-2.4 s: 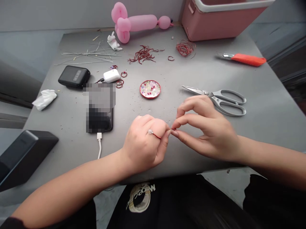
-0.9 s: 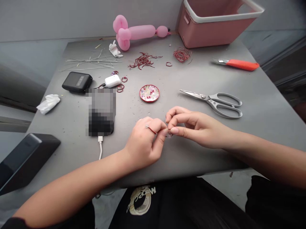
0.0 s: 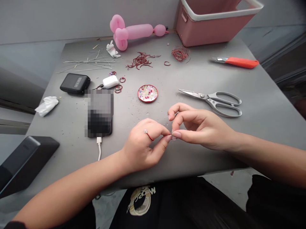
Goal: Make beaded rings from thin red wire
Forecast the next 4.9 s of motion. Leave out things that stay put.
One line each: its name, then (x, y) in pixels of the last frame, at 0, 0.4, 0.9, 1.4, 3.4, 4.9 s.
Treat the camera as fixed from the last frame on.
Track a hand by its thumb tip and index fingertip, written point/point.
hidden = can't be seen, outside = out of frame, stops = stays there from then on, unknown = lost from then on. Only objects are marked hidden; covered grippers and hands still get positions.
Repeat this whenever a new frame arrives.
red wire ring with a pale bead: (172, 136) (171, 130) (168, 124) (163, 122) (165, 122) (172, 127)
silver scissors: (208, 98) (208, 98) (205, 97) (192, 119) (211, 95) (215, 92)
left hand: (169, 136)/(170, 141) (168, 131)/(168, 135) (167, 128)/(165, 129) (158, 123)/(160, 124) (166, 121)/(161, 122) (177, 129)/(168, 132)
right hand: (172, 135)/(176, 137) (202, 103)/(196, 105) (222, 105)/(222, 100) (189, 140)/(204, 120) (210, 106)/(221, 103) (176, 116)/(174, 127)

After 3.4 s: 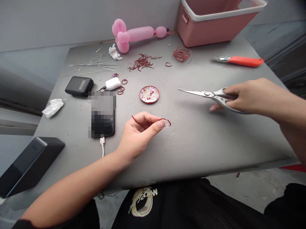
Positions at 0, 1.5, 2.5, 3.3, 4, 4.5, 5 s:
red wire ring with a pale bead: (166, 123) (174, 127) (160, 132) (171, 146) (165, 149) (165, 148) (152, 134)
left hand: (167, 122)/(162, 123) (178, 130)/(170, 133) (155, 115)/(185, 111) (181, 174)/(163, 157) (177, 152)/(172, 146) (168, 160)/(160, 162) (160, 138)/(153, 148)
right hand: (212, 106)/(224, 103) (177, 117)/(175, 128) (173, 140)/(162, 138) (175, 152)/(168, 146) (182, 124)/(175, 126) (176, 128)/(176, 135) (179, 134)/(176, 141)

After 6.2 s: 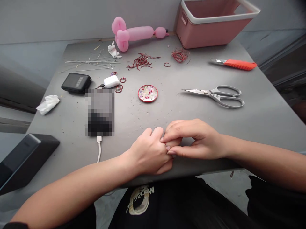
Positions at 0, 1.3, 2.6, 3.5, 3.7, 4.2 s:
red wire ring with a pale bead: (167, 147) (176, 146) (166, 120) (133, 80) (133, 83) (133, 83)
left hand: (169, 153)/(170, 146) (171, 163)/(172, 161) (167, 119)/(157, 112) (131, 78)/(135, 70) (128, 78)/(134, 74) (156, 112)/(146, 88)
right hand: (170, 152)/(163, 146) (171, 149)/(172, 147) (174, 112)/(175, 126) (181, 108)/(181, 116) (186, 96)/(185, 88) (197, 83)/(198, 84)

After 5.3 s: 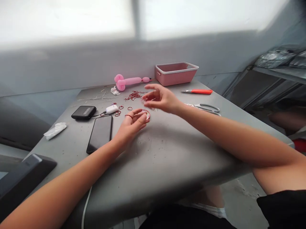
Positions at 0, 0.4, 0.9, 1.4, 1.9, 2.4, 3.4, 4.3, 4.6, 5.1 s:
tangled coil of thin red wire: (149, 100) (146, 118) (147, 119) (152, 124) (150, 128) (148, 129) (148, 117) (143, 113) (143, 112) (149, 118)
left hand: (146, 115)/(144, 111) (149, 120)/(146, 113) (148, 117)/(149, 117) (152, 121)/(147, 117) (154, 127)/(148, 118) (153, 129)/(150, 116) (145, 116)/(139, 114) (132, 114)/(132, 112) (130, 113)/(131, 111) (138, 113)/(136, 112)
right hand: (145, 103)/(144, 89) (153, 113)/(148, 107) (153, 111)/(155, 118) (154, 115)/(155, 115) (154, 122)/(154, 123) (154, 128)/(152, 130) (156, 116)/(156, 113) (174, 91)/(175, 88) (172, 93)/(173, 89) (159, 106)/(160, 104)

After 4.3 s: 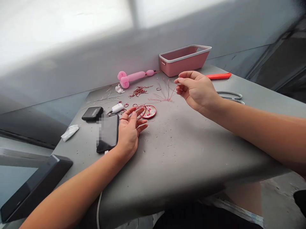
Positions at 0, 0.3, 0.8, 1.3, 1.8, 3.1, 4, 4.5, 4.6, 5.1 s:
tangled coil of thin red wire: (146, 109) (146, 109) (152, 115) (154, 118) (153, 117) (131, 117) (140, 113) (139, 114) stops
left hand: (135, 112)/(135, 109) (133, 111)/(134, 109) (141, 110)/(138, 109) (144, 110)/(142, 110) (155, 119)/(148, 107) (136, 119)/(128, 110) (150, 115)/(139, 107) (147, 115)/(139, 110) (149, 115)/(141, 111) (146, 112)/(140, 110)
right hand: (179, 81)/(181, 77) (178, 83)/(178, 78) (163, 100)/(164, 98) (161, 118)/(150, 115) (160, 107)/(168, 105) (177, 78)/(190, 90) (161, 105)/(161, 95) (159, 118)/(151, 117) (160, 117)/(157, 121) (169, 80)/(165, 102)

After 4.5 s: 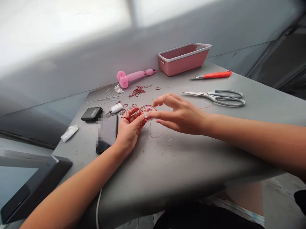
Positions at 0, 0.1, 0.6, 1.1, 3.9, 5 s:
silver scissors: (209, 95) (209, 95) (209, 95) hidden hidden (172, 117)
tangled coil of thin red wire: (138, 114) (138, 115) (137, 115) (131, 116) (132, 110) (135, 114)
left hand: (146, 115)/(138, 110) (148, 116)/(139, 111) (145, 113)/(139, 111) (135, 108)/(132, 111) (140, 113)/(133, 104) (147, 117)/(142, 106)
right hand: (158, 119)/(150, 117) (159, 117)/(155, 122) (167, 80)/(163, 103) (184, 61)/(180, 82) unknown

